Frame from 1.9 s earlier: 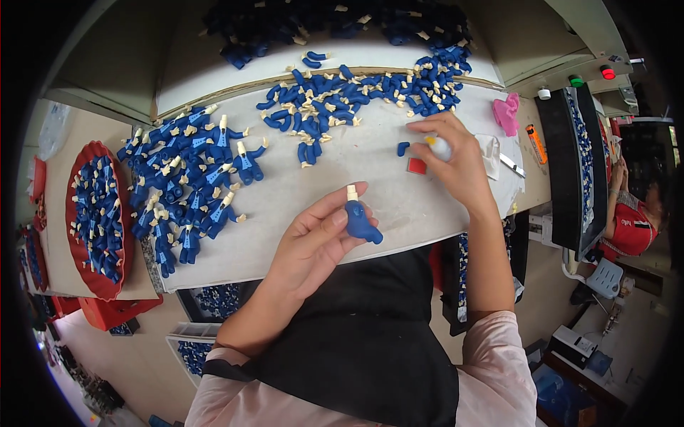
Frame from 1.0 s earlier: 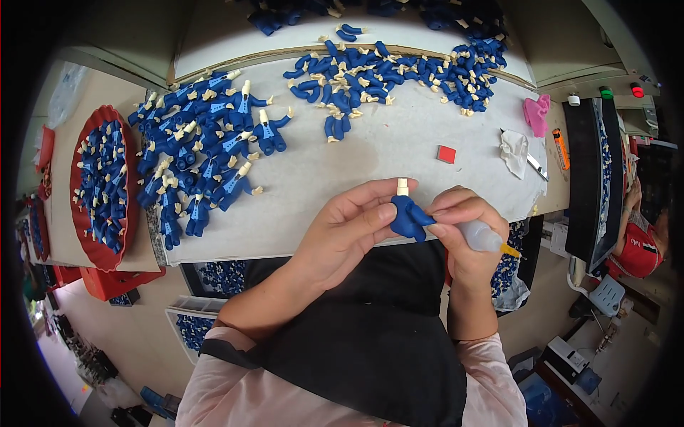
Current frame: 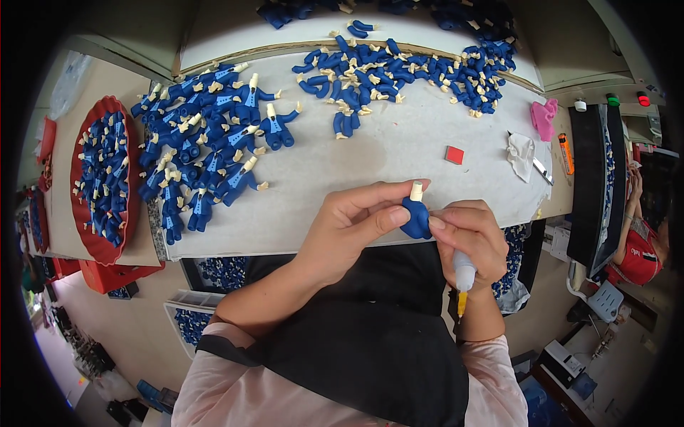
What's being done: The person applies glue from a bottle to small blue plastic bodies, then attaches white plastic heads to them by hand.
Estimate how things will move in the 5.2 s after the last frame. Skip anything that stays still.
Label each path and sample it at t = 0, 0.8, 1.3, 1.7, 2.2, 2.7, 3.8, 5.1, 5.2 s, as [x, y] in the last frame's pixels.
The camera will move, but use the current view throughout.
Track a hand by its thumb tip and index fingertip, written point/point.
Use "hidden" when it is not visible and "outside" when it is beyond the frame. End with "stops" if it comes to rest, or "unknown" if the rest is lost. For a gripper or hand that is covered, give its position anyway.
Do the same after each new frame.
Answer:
glue bottle with yellow nozzle: [464, 272] [440, 286] [452, 271] [453, 266] [453, 277] [455, 262] [445, 259] [517, 257] [511, 266]
blue plastic figure body: [415, 217] [411, 217] [411, 217] [411, 216] [417, 221] [413, 222] [407, 217] [405, 224] [408, 229]
small blue figure arm: [422, 218] [412, 223] [401, 219] [402, 217] [408, 228] [412, 237] [400, 227] hidden hidden
left hand: [401, 215]/[417, 188] [403, 220]/[414, 182] [393, 203]/[413, 175] [393, 204]/[407, 173] [400, 216]/[416, 179] [401, 234]/[412, 183] [390, 219]/[402, 178] [393, 210]/[419, 188] [396, 214]/[421, 191]
right hand: [427, 226]/[431, 219] [415, 244]/[432, 240] [410, 242]/[433, 225] [412, 236]/[433, 224] [414, 239]/[437, 233] [412, 240]/[435, 223] [405, 237]/[431, 219] [508, 275]/[531, 243] [497, 290]/[527, 253]

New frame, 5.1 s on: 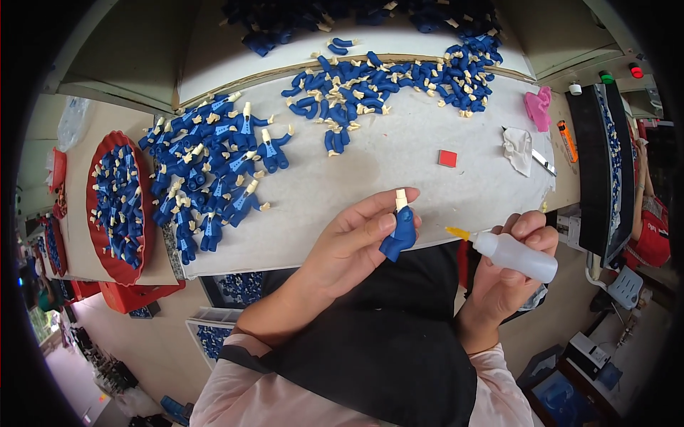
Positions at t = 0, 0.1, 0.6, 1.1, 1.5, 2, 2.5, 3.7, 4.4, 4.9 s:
glue bottle with yellow nozzle: [513, 255] [506, 266] [468, 286] [465, 286] [464, 285] [454, 285] [455, 281] [468, 133] [474, 207] [485, 229]
blue plastic figure body: [401, 232] [403, 236] [404, 240] [404, 239] [404, 241] [402, 234] [397, 225] [376, 217] [384, 215] [403, 221]
small blue figure arm: hidden hidden hidden hidden hidden hidden hidden hidden [431, 181] [439, 212]
left hand: [387, 219]/[412, 195] [389, 223]/[415, 198] [391, 226]/[418, 203] [391, 226]/[418, 203] [392, 224]/[415, 206] [395, 226]/[405, 198] [394, 224]/[403, 195] [358, 206]/[375, 180] [369, 209]/[377, 182] [396, 223]/[398, 194]
right hand: [502, 275]/[529, 240] [491, 291]/[524, 250] [433, 307]/[488, 279] [426, 306]/[480, 278] [428, 296]/[483, 277] [417, 294]/[468, 282] [418, 292]/[470, 272] [441, 128]/[452, 118] [428, 191]/[438, 175] [437, 220]/[448, 208]

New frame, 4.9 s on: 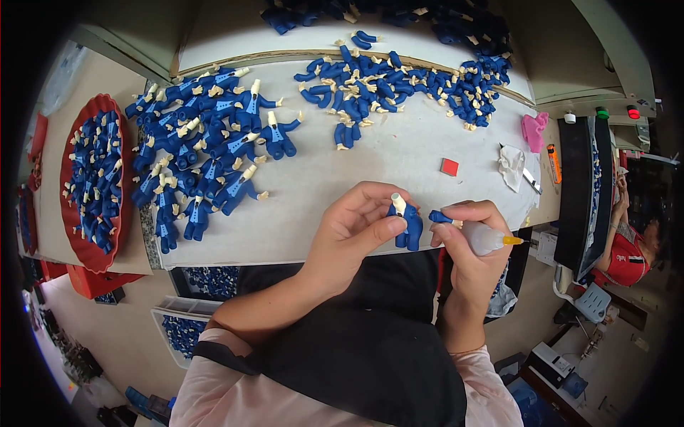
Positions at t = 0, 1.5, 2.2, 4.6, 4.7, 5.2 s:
glue bottle with yellow nozzle: [484, 238] [453, 266] [438, 253] [470, 235] [453, 247] [440, 270]
blue plastic figure body: [407, 223] [400, 223] [395, 217] [426, 196] [428, 205] [419, 219]
small blue figure arm: [441, 218] [420, 224] [412, 218] [432, 194] [422, 191] [421, 194]
left hand: [400, 225]/[404, 197] [401, 232]/[403, 211] [396, 223]/[403, 199] [415, 197]/[418, 171] [409, 198]/[417, 172] [399, 190]/[420, 190]
right hand: [439, 225]/[451, 215] [424, 239]/[433, 220] [421, 227]/[423, 217] [428, 212]/[451, 186] [414, 229]/[449, 191] [417, 238]/[436, 216]

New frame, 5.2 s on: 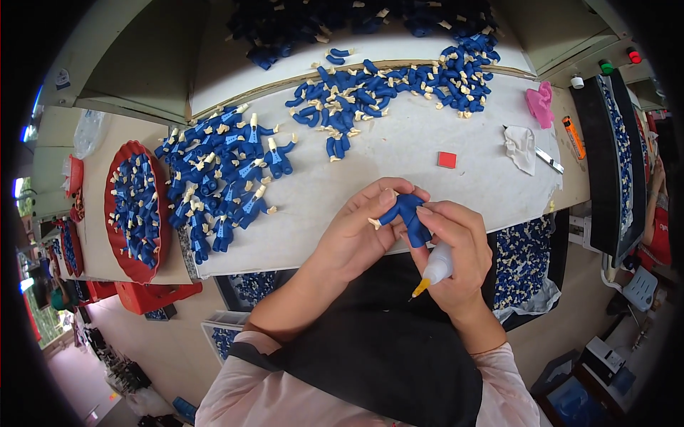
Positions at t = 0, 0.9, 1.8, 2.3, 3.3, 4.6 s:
glue bottle with yellow nozzle: [438, 266] [450, 234] [451, 239] [466, 227] [474, 217] [528, 213]
blue plastic figure body: [411, 217] [414, 206] [405, 213] [361, 207] [292, 198] [292, 198]
small blue figure arm: [411, 192] [413, 198] [423, 215] [379, 209] [308, 199] [308, 199]
left hand: [384, 190]/[410, 188] [398, 202]/[405, 174] [403, 218]/[407, 194] [308, 207]/[308, 181] outside [359, 44]/[366, 23]
right hand: [417, 236]/[424, 211] [403, 233]/[432, 196] [424, 219]/[430, 205] [436, 219]/[443, 190] [450, 204]/[456, 189] [529, 216]/[533, 192]

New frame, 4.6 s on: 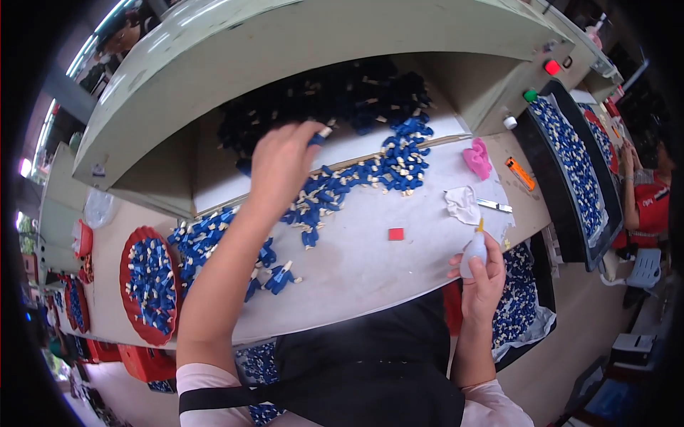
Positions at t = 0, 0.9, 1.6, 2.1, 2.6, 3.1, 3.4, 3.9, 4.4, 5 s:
glue bottle with yellow nozzle: [473, 255] [484, 207] [484, 207] [484, 204] [490, 200] [489, 212] [488, 228] [471, 248] [443, 256] [450, 265]
pink cloth: [478, 158] [475, 168] [501, 171] [504, 170] [502, 165] [491, 155] [493, 152] [487, 156] stops
blue plastic figure body: hidden hidden hidden hidden hidden hidden hidden hidden [315, 230] [361, 275]
left hand: [311, 154]/[314, 135] [468, 156]/[459, 154] [483, 167]/[484, 177] [489, 172]/[486, 174] [490, 164]/[490, 167] [481, 145]/[481, 147] [479, 147]/[475, 142] [309, 102]/[312, 85] [314, 226]/[323, 208] [346, 275]/[362, 256]
right hand: [472, 258]/[476, 236] [483, 207]/[485, 189] [480, 200]/[481, 186] [478, 193]/[484, 183] [487, 188]/[490, 182] [491, 206]/[487, 199] [496, 211]/[491, 201] [468, 249]/[476, 220] [444, 263]/[449, 239] [440, 277]/[460, 252]

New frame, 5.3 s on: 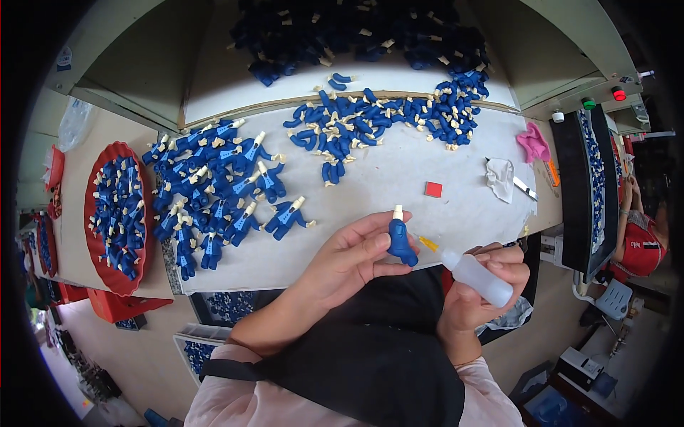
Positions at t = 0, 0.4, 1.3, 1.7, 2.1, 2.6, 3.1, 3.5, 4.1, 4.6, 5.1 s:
glue bottle with yellow nozzle: [477, 278] [457, 287] [451, 286] [451, 288] [450, 285] [450, 286] [448, 283] [448, 284] [446, 286] [451, 288] [453, 285]
right hand: [452, 290]/[492, 266] [422, 296]/[474, 277] [417, 300]/[463, 281] [416, 301]/[463, 281] [416, 298]/[462, 278] [415, 298]/[462, 280] [413, 294]/[460, 275] [414, 293]/[459, 277] [412, 297]/[456, 277] [415, 301]/[461, 280] [417, 297]/[464, 277]

